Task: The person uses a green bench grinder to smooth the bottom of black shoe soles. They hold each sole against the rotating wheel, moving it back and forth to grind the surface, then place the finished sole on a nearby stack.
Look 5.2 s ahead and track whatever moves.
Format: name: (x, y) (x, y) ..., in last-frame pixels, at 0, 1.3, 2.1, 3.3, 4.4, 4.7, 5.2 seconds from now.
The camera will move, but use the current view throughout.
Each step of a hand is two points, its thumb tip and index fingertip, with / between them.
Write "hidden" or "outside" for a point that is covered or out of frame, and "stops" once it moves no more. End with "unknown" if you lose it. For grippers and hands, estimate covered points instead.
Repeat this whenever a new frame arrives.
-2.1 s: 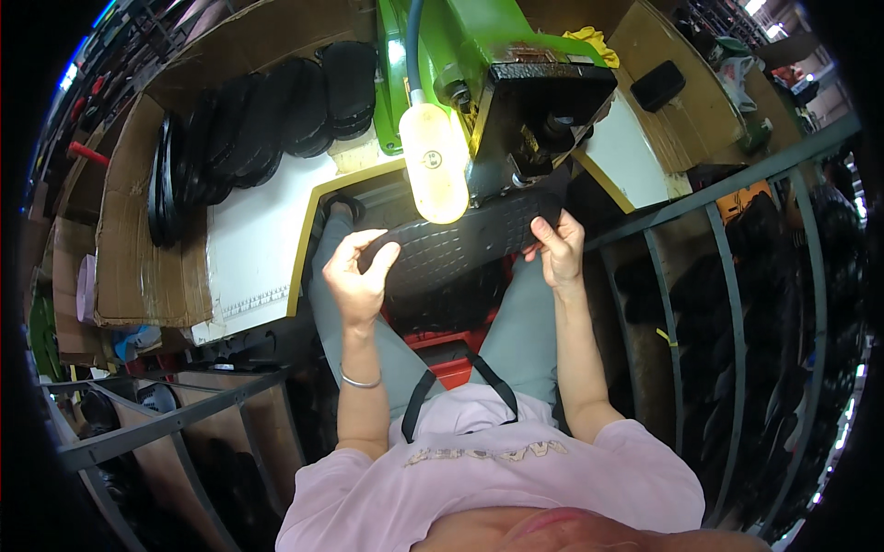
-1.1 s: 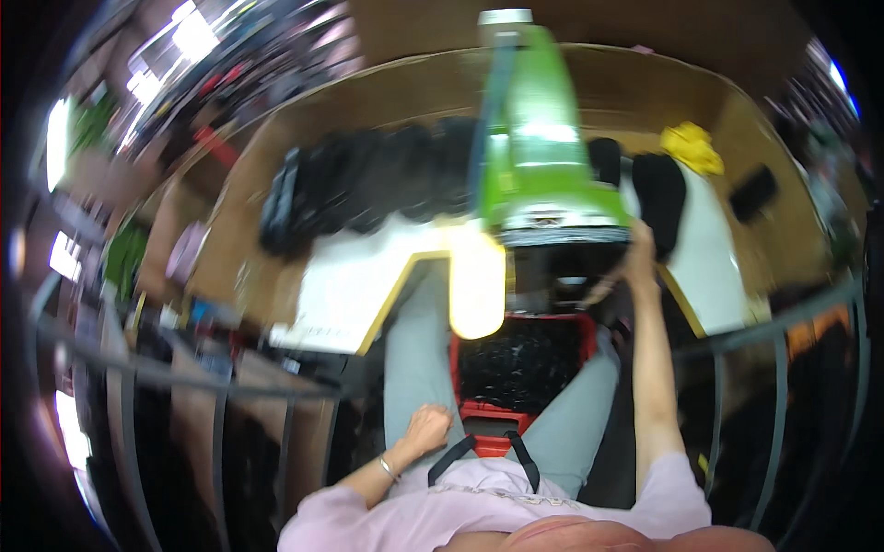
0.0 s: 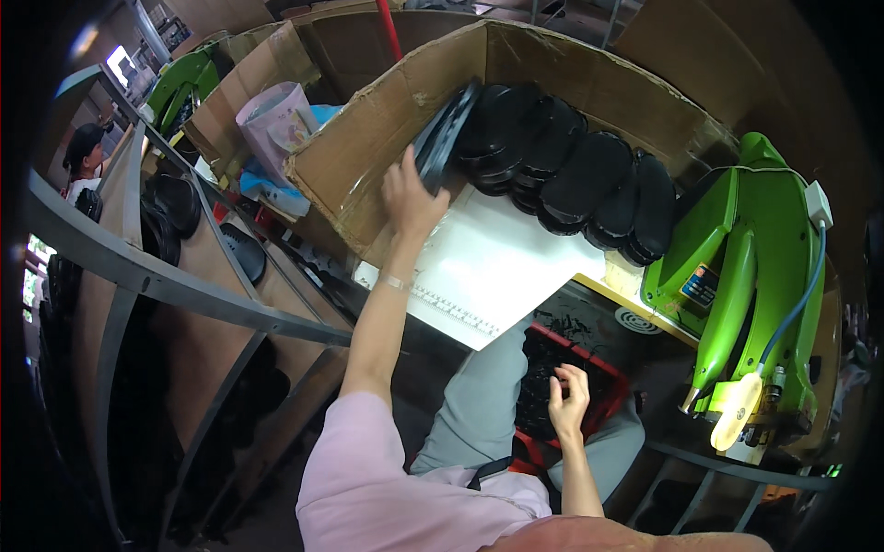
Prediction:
stack of black shoe soles: (445, 135) (437, 230) (447, 243) (438, 240) (454, 222) stops
stack of black shoe soles: (497, 131) (497, 146) (501, 292) (494, 297) stops
stack of black shoe soles: (584, 179) (584, 179) (584, 179) (502, 298) (516, 276) stops
stack of black shoe soles: (544, 149) (544, 149) (544, 149) (544, 149) (558, 140) (562, 138) (538, 141)
left hand: (441, 188)/(411, 146) (462, 303)/(458, 293) (431, 285)/(409, 234) (407, 283)/(410, 239) (545, 168)/(511, 136) (543, 158)/(525, 141) (487, 187)/(460, 143)
right hand: (556, 379)/(559, 371) (505, 146)/(533, 120) (504, 319)/(536, 269) (485, 363)/(516, 320) (556, 152)/(556, 162) (559, 148)/(558, 155) (526, 182)/(514, 180)

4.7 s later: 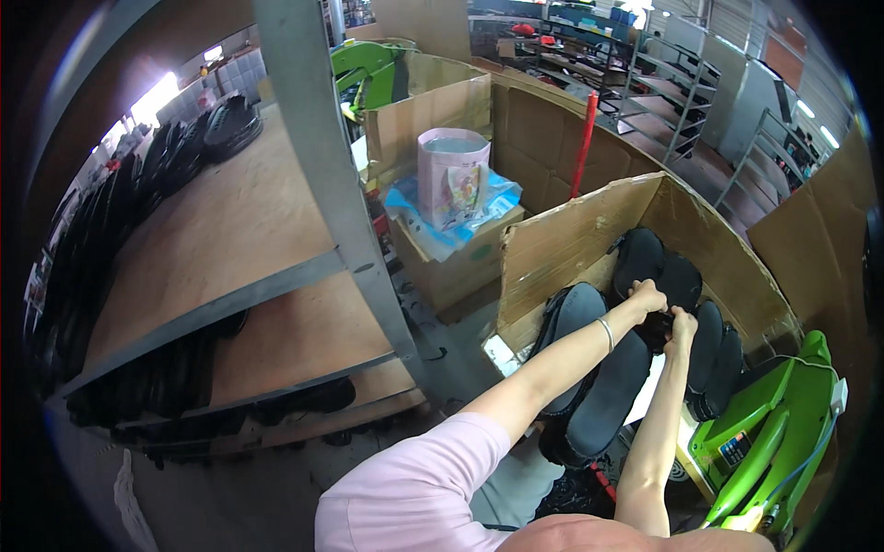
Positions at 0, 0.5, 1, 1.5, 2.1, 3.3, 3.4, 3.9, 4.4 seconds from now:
stack of black shoe soles: (569, 331) (569, 331) (561, 346) (569, 350) stops
black shoe sole: hidden hidden (615, 393) (611, 391) (644, 394) (626, 550) outside outside outside
left hand: (660, 307)/(650, 286) (639, 326)/(633, 282) (534, 376)/(539, 344) (507, 472)/(504, 448) (463, 550)/(489, 547) outside/(646, 545) outside/(664, 550) outside/(665, 548) outside/(665, 540)
right hand: (675, 304)/(673, 310) (666, 333)/(657, 327) (558, 448)/(590, 423) (574, 454)/(594, 426) (645, 452)/(654, 446) outside/(571, 542) outside/(571, 546) outside outside

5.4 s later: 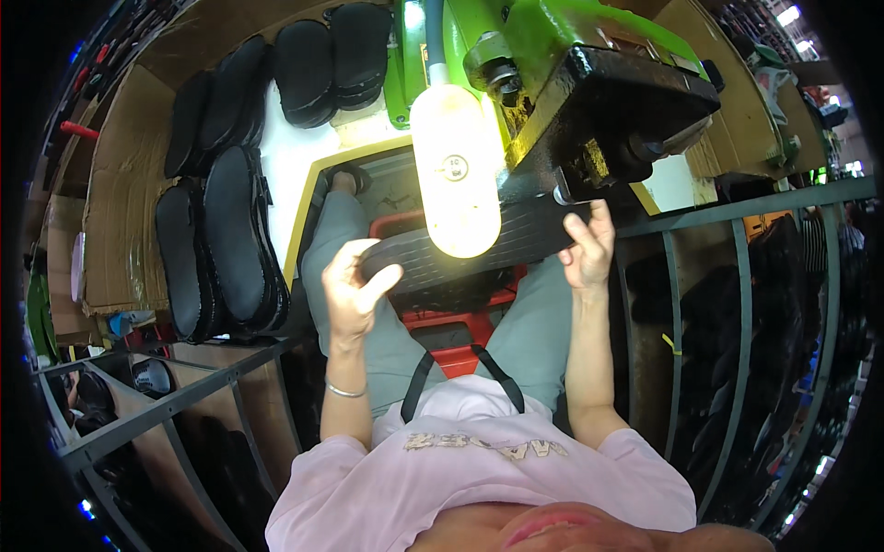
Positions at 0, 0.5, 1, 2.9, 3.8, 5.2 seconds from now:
black shoe sole: (472, 243) (481, 265) (532, 265) (583, 58) hidden hidden
black shoe sole: hidden hidden (238, 239) (233, 233) (520, 282) (452, 265)
left hand: (398, 267)/(383, 244) (486, 254)/(482, 233) (498, 271)/(488, 238) (253, 305)/(251, 300) (528, 267)/(522, 256) (416, 310)/(413, 291)
right hand: (568, 215)/(577, 196) (507, 230)/(524, 204) (587, 293)/(589, 281) (598, 116)/(601, 101) (505, 334)/(503, 319) (483, 235)/(503, 204)

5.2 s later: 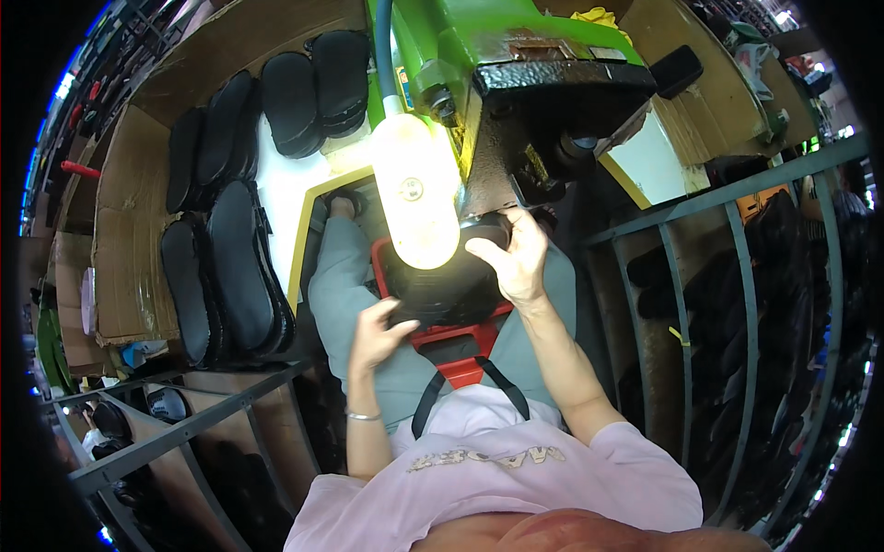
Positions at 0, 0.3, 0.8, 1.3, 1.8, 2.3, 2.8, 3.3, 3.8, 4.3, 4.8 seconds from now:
black shoe sole: (445, 279) (496, 261) (508, 248) (426, 273) (474, 285) (568, 96) (522, 57) (504, 40) hidden hidden hidden
black shoe sole: hidden hidden hidden hidden (250, 259) (250, 259) (270, 241) (248, 244) (230, 249) (213, 290) (212, 297)
left hand: (416, 326)/(412, 308) (487, 245)/(479, 232) (438, 268)/(422, 245) (356, 314)/(353, 307) (459, 305)/(448, 277) (284, 319)/(258, 302) (282, 306)/(260, 294) (280, 320)/(257, 308) (263, 301)/(265, 303) (277, 318)/(275, 320) (261, 325)/(250, 317)
right hand: (471, 247)/(487, 215) (479, 315)/(481, 283) (596, 230)/(592, 220) (466, 249)/(481, 232) (490, 276)/(511, 254) (579, 111)/(601, 98) (520, 74)/(516, 62) (466, 54)/(504, 35) (515, 102)/(533, 77) (488, 282)/(495, 259) (440, 326)/(437, 307)

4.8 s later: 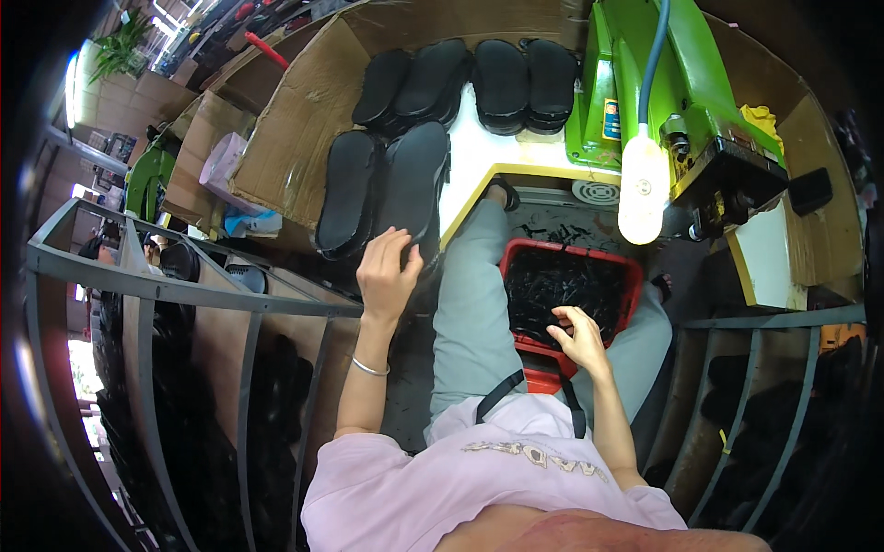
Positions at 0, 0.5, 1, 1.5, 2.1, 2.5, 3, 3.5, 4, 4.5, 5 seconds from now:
black shoe sole: (413, 193) (616, 296) (633, 306) (667, 282) (591, 278) (630, 301) (652, 280) (586, 281) (771, 267) (763, 172) (763, 172)
black shoe sole: hidden hidden hidden hidden hidden hidden hidden (431, 198) (431, 198) (412, 189) (599, 314)
left hand: (411, 248)/(407, 235) (594, 333)/(581, 298) (633, 274)/(629, 271) (619, 273)/(617, 252) (518, 313)/(516, 297) (632, 277)/(631, 262) (593, 284)/(589, 256) (506, 307)/(502, 306) (475, 265)/(475, 240) (402, 262)/(400, 241) (612, 305)/(607, 279)
right hand: (551, 329)/(556, 312) (591, 341)/(619, 287) (598, 375)/(601, 350) (729, 296)/(741, 280) (617, 267)/(645, 240) (595, 351)/(600, 331) (714, 288)/(716, 279) (612, 265)/(627, 253) (759, 294)/(784, 291) (686, 230)/(695, 220) (571, 372)/(580, 338)

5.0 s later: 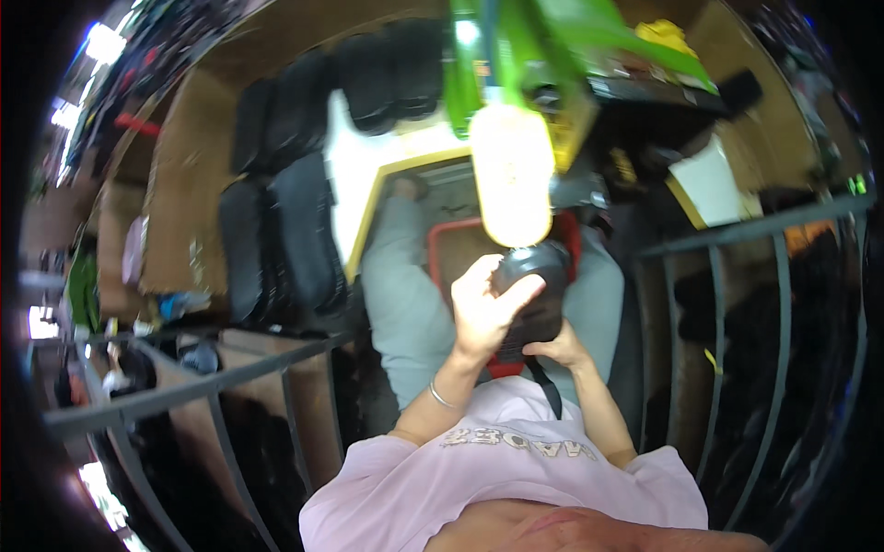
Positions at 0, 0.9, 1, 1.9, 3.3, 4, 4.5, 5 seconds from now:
black shoe sole: (528, 301) (585, 236) (565, 238) (569, 277) (727, 126) hidden hidden hidden
black shoe sole: hidden (313, 223) (313, 223) (313, 223) (313, 223) (299, 243) (528, 325) (571, 279)
left hand: (539, 287)/(527, 261) (524, 256)/(516, 229) (497, 256)/(478, 217) (540, 264)/(532, 245) (340, 296)/(320, 268) (319, 306)/(316, 307) (486, 298)/(540, 253) (568, 247)/(561, 247)
right hand: (525, 353)/(525, 314) (659, 247)/(667, 225) (642, 237)/(652, 215) (592, 333)/(595, 319) (722, 180)/(747, 178) (541, 301)/(545, 277) (566, 325)/(572, 318) (555, 343)/(559, 322)

